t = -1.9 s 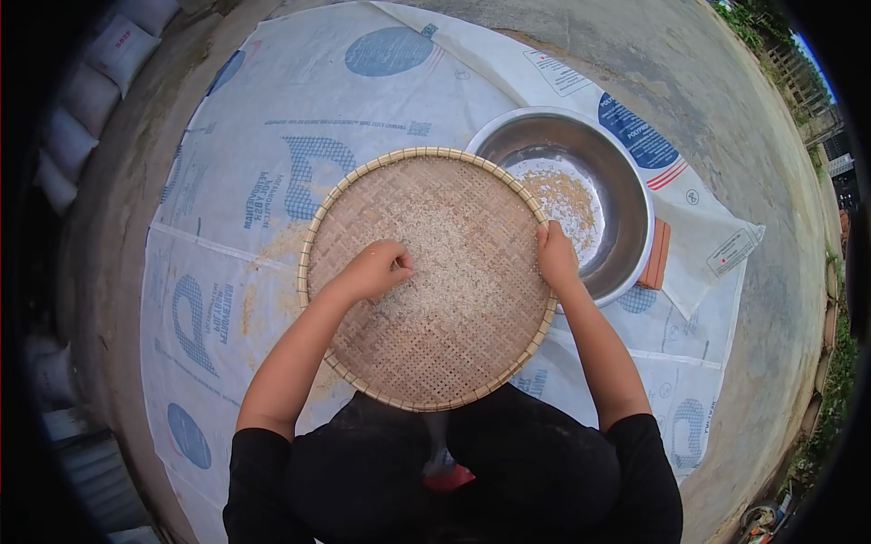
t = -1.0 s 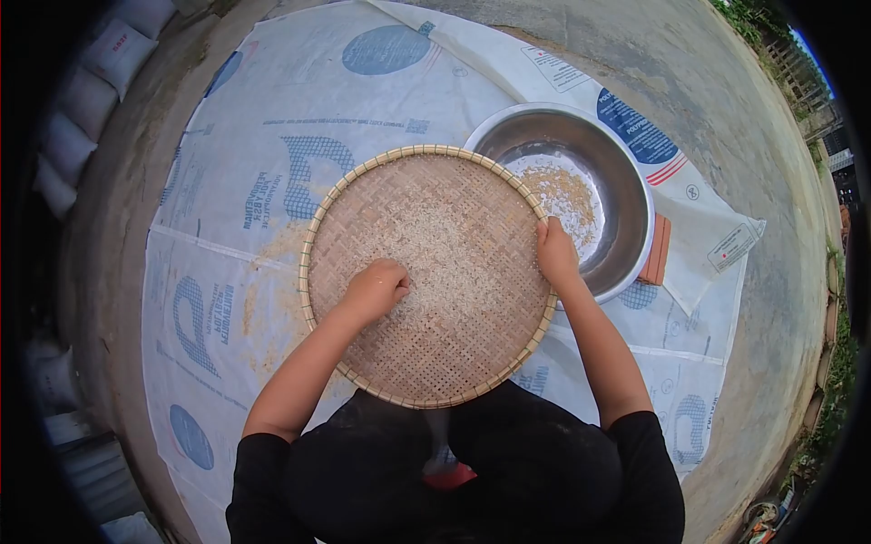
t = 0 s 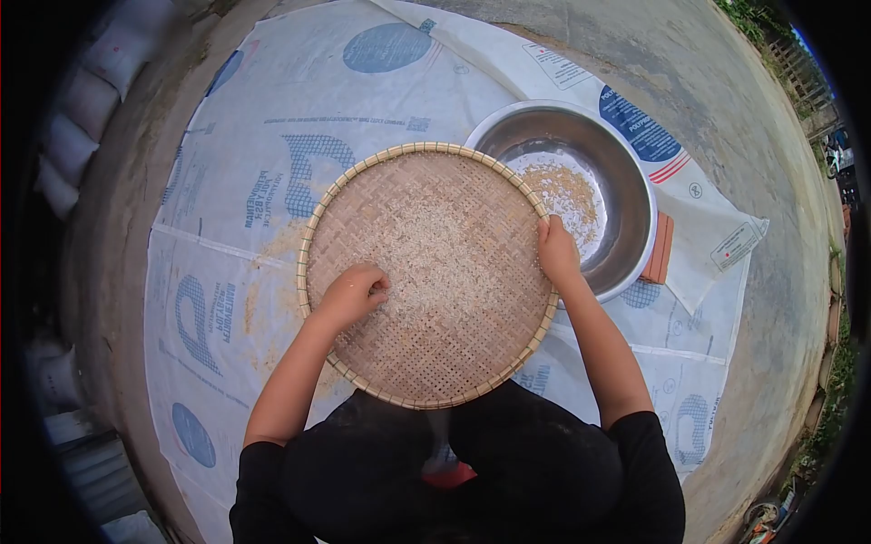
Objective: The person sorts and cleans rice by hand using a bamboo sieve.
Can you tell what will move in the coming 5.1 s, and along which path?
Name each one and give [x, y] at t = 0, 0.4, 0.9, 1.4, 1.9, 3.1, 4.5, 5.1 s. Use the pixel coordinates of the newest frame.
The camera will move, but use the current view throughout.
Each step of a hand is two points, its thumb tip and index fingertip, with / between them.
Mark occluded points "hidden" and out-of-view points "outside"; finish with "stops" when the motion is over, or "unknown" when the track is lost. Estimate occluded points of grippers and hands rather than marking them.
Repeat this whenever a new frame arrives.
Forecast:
left hand: [383, 295]/[380, 287] [391, 293]/[388, 287] [397, 246]/[402, 231] [375, 310]/[372, 302] [387, 309]/[384, 304] [377, 301]/[375, 293] [358, 247]/[358, 236] [363, 286]/[360, 284]

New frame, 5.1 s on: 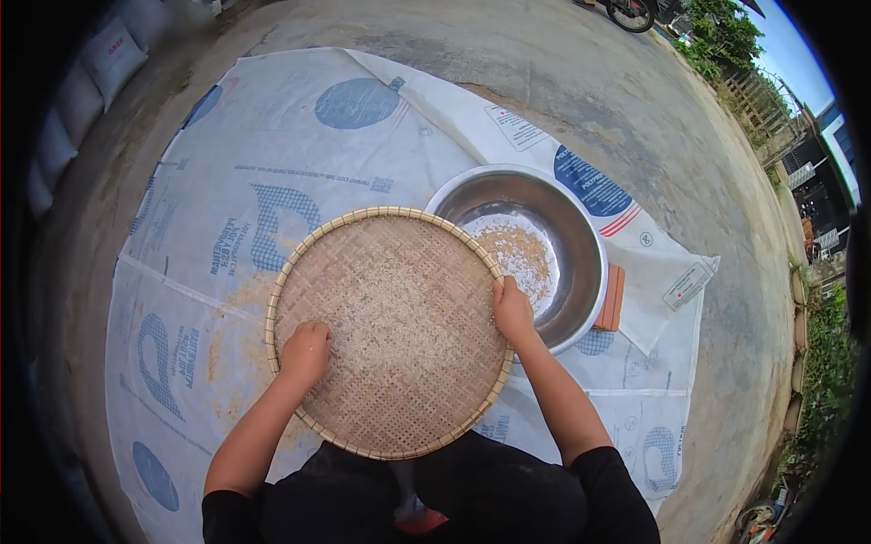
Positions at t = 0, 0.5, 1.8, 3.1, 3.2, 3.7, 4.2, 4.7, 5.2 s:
left hand: [329, 343]/[326, 340] [393, 305]/[394, 297] [370, 295]/[365, 292] [369, 292]/[365, 288] [368, 291]/[364, 286] [365, 287]/[360, 286] [370, 293]/[367, 288] [368, 277]/[366, 276] [416, 238]/[420, 234]

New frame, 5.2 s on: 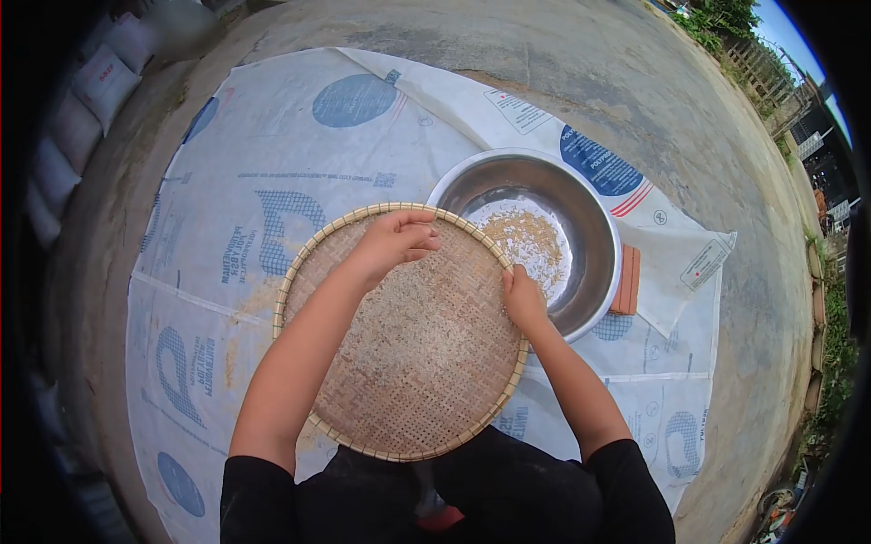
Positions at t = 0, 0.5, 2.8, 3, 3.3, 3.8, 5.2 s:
left hand: [417, 233]/[422, 229] [391, 287]/[388, 282] [399, 289]/[400, 286] [397, 288]/[401, 284] [400, 288]/[402, 284] [415, 276]/[413, 275] [297, 286]/[301, 301]
right hand: [506, 273]/[515, 278] [506, 273]/[515, 278] [506, 273]/[514, 278] [506, 274]/[515, 278] [506, 274]/[515, 278] [506, 274]/[515, 279] [432, 300]/[438, 298]

